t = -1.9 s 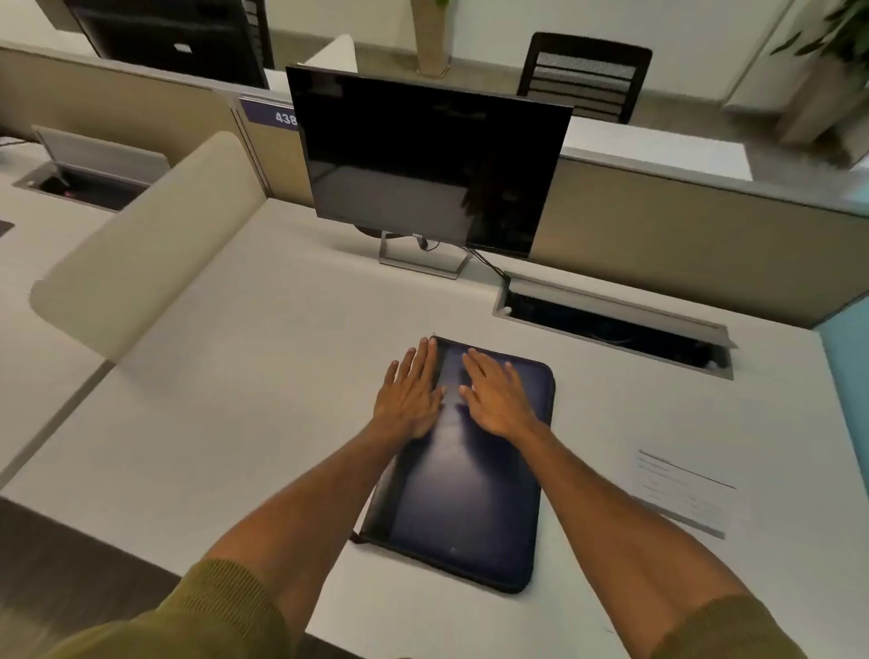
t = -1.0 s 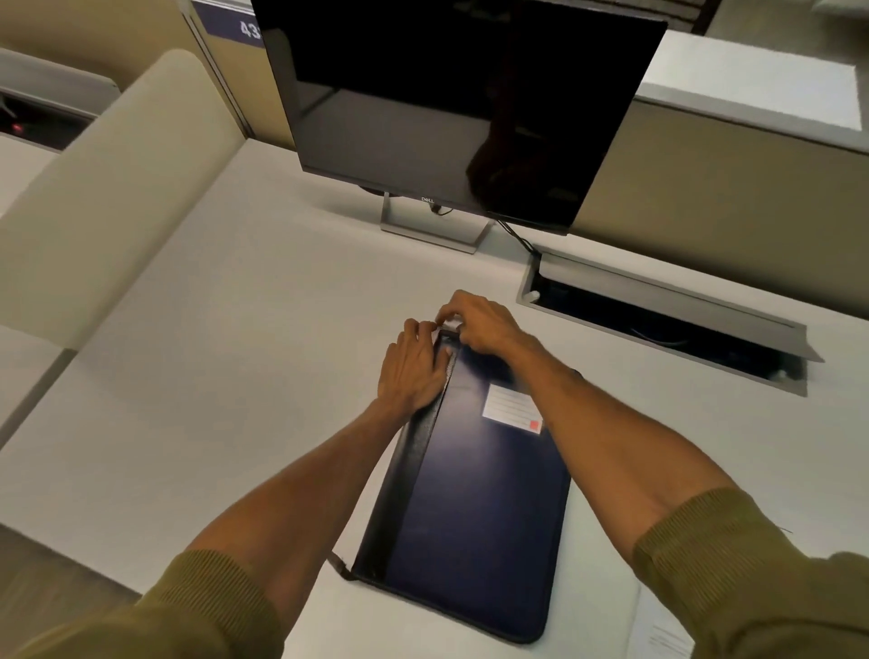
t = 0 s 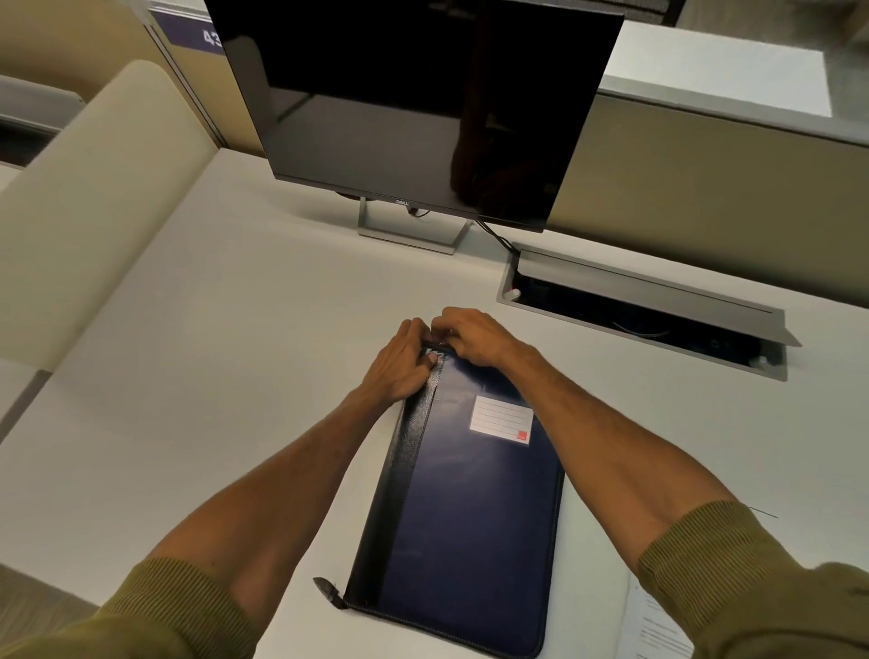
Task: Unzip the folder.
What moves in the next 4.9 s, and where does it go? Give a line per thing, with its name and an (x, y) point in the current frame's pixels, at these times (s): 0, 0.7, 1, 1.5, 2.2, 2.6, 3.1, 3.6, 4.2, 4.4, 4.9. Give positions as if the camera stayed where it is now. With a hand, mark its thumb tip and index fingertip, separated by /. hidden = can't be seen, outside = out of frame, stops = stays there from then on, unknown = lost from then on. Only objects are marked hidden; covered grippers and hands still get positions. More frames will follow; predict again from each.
navy blue zippered folder: (459, 492) (466, 499) (466, 496) (467, 500) (464, 497) (466, 503) (469, 510) (469, 513) stops
left hand: (431, 355)/(426, 344) (430, 357)/(425, 349) (427, 358)/(423, 350) (460, 366)/(465, 337) (551, 390)/(557, 376) (552, 386)/(556, 373) (561, 412)/(577, 386) (545, 547)/(573, 506) (538, 547)/(563, 519) (539, 544)/(559, 507) (411, 576)/(378, 486)
right hand: (447, 336)/(443, 340) (515, 357)/(505, 363) (572, 376)/(565, 380) (586, 401)/(581, 397) (587, 409)/(583, 410) (576, 484)/(572, 483) (574, 567)/(565, 561) (569, 551)/(568, 543) (555, 651)/(551, 648) outside (546, 644)/(553, 643)

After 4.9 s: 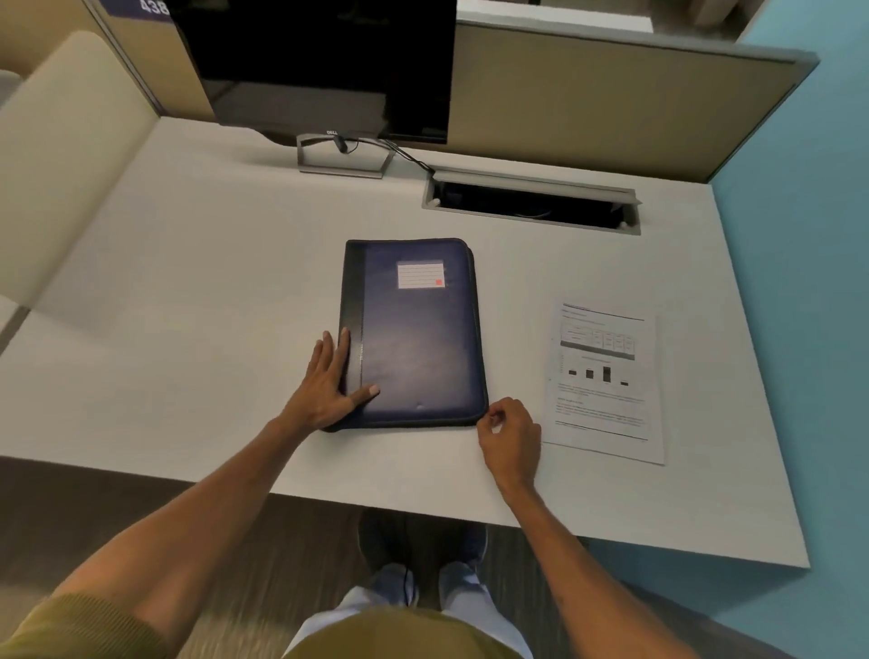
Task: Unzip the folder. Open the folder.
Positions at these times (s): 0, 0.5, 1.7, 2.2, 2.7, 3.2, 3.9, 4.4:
navy blue zippered folder: (410, 332) (419, 331) (421, 333) (420, 341) (418, 345) (430, 343) (441, 339) (407, 347)
left hand: (378, 386)/(343, 331) (390, 382)/(352, 333) (333, 429)/(353, 370) (322, 438)/(351, 373) (316, 406)/(344, 378) (346, 375)/(365, 368) (373, 357)/(372, 367) (348, 272)/(376, 286)
right hand: (486, 414)/(491, 413) (443, 432)/(446, 431) (359, 441)/(365, 436) (337, 449)/(344, 444) (397, 423)/(398, 425) (494, 400)/(511, 382) (523, 333)/(506, 366) (411, 289)/(388, 315)

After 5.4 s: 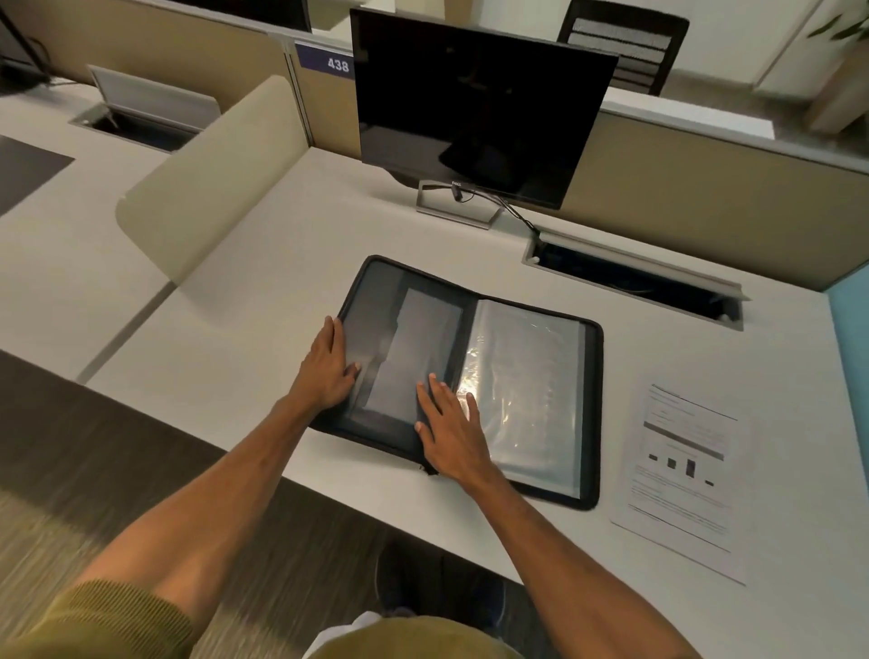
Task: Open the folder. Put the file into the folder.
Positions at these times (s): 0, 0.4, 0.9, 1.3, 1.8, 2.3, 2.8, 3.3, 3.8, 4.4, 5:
printed paper document: (683, 472) (683, 472) (683, 472) (683, 472) (687, 472) (674, 474) (688, 448) (761, 381) (730, 399) (627, 375) (532, 331)
left hand: (360, 365)/(336, 320) (367, 368)/(344, 340) (499, 370)/(486, 332) (624, 428)/(618, 390) (649, 434)/(633, 418) (644, 441)/(631, 426) (668, 421)/(651, 410) (727, 376)/(723, 363) (711, 398)/(716, 390) (611, 367)/(614, 366) (514, 324)/(509, 322)
right hand: (417, 420)/(423, 380) (416, 422)/(422, 382) (545, 412)/(558, 377) (669, 452)/(692, 423) (751, 487)/(780, 479) (749, 483)/(742, 482) (764, 453)/(761, 450) (834, 410)/(836, 395) (765, 445)/(760, 434) (682, 394)/(667, 394) (583, 331)/(577, 326)

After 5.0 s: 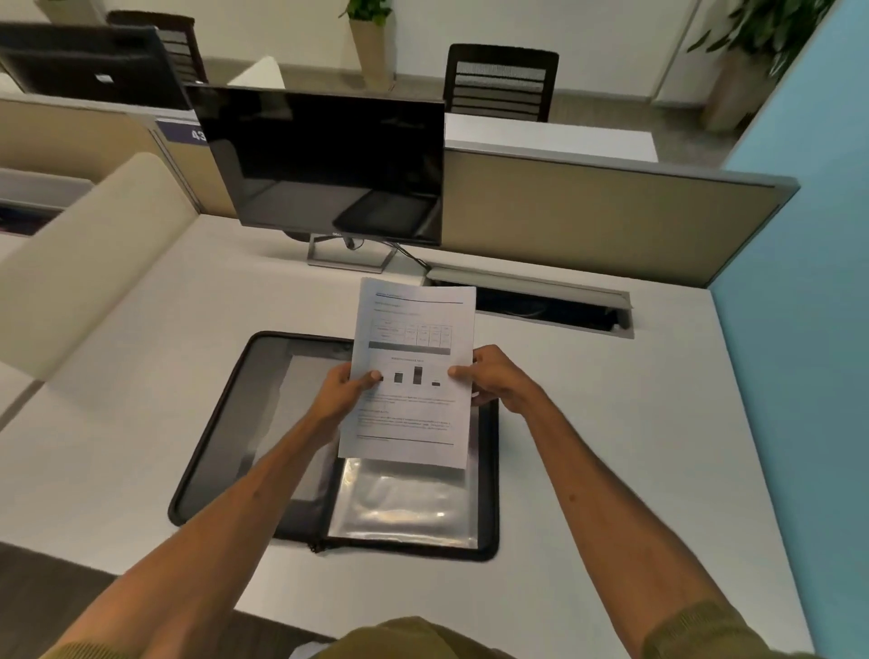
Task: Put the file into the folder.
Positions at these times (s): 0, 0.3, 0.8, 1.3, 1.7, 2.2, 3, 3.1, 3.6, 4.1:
printed paper document: (411, 375) (423, 309) (453, 252) (446, 250) (447, 243) (417, 239) (428, 283) (431, 285) (435, 300) (445, 294)
left hand: (380, 375)/(381, 371) (357, 332)/(364, 334) (397, 366)/(402, 342) (400, 363)/(407, 354) (396, 365)/(396, 358) (397, 360)/(400, 350) (400, 351)/(400, 348) (399, 353)/(401, 348) (392, 349)/(394, 343) (403, 356)/(404, 351)
right hand: (452, 370)/(452, 364) (463, 312)/(465, 310) (487, 279)/(489, 271) (476, 277)/(479, 273) (476, 271)/(481, 272) (453, 260)/(452, 264) (463, 290)/(467, 294) (465, 293)/(469, 296) (468, 303)/(471, 304) (478, 308)/(483, 302)

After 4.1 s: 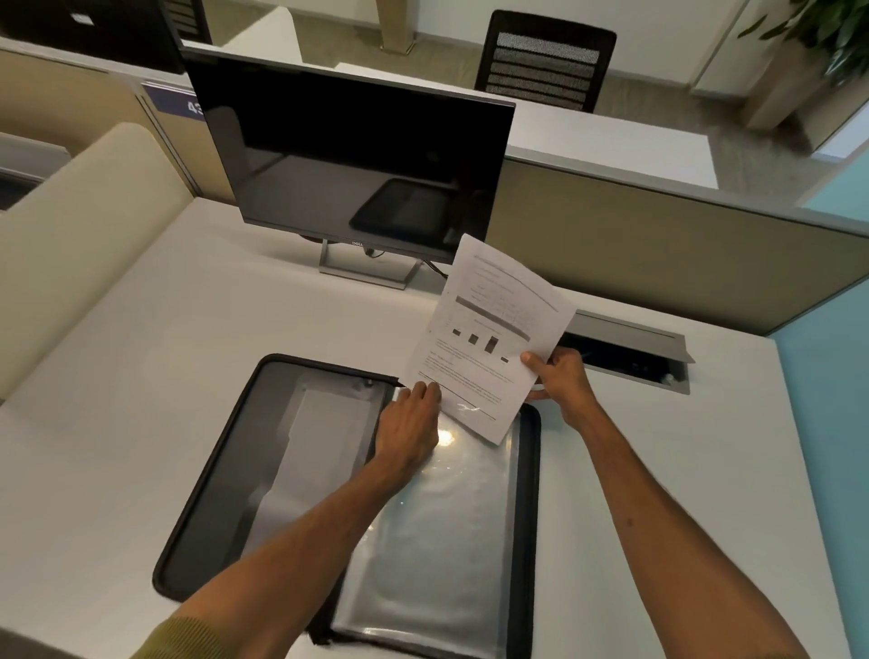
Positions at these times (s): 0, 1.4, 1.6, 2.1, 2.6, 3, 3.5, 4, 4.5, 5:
printed paper document: (487, 340) (480, 328) (480, 326) (479, 345) (471, 378) (470, 392) (468, 410) (465, 418) (446, 480) (440, 500)
left hand: (431, 407)/(432, 398) (404, 381)/(407, 376) (402, 380)/(406, 375) (422, 397)/(429, 388) (429, 390)/(427, 382) (440, 403)/(435, 388) (436, 396)/(431, 387) stops
right hand: (524, 358)/(528, 348) (517, 338)/(520, 330) (516, 333)/(520, 325) (515, 345)/(519, 337) (506, 381)/(506, 367) (507, 392)/(503, 373) (516, 369)/(511, 364) (518, 351)/(514, 340) (498, 397)/(495, 391) (491, 408)/(481, 404)

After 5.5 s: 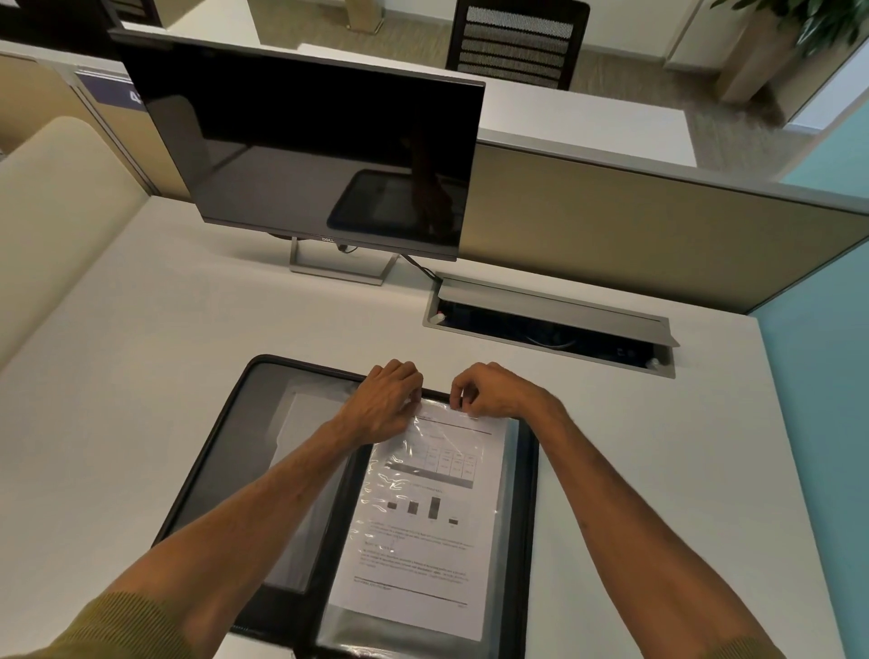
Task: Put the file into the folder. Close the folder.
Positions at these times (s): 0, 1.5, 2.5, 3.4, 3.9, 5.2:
navy blue zippered folder: (346, 505) (346, 505) (357, 510) (382, 590) (447, 551) (446, 518)
printed paper document: (425, 515) (431, 538) (431, 538) (431, 538) hidden hidden
left hand: (416, 399)/(416, 394) (369, 455)/(376, 405) (182, 507)/(183, 462) (333, 482)/(351, 442) (450, 565)/(460, 498) (319, 575)/(366, 522)
right hand: (471, 412)/(458, 406) (475, 441)/(473, 404) (365, 542)/(385, 497) (364, 494)/(363, 500) (520, 542)/(532, 530) (455, 546)/(482, 496)

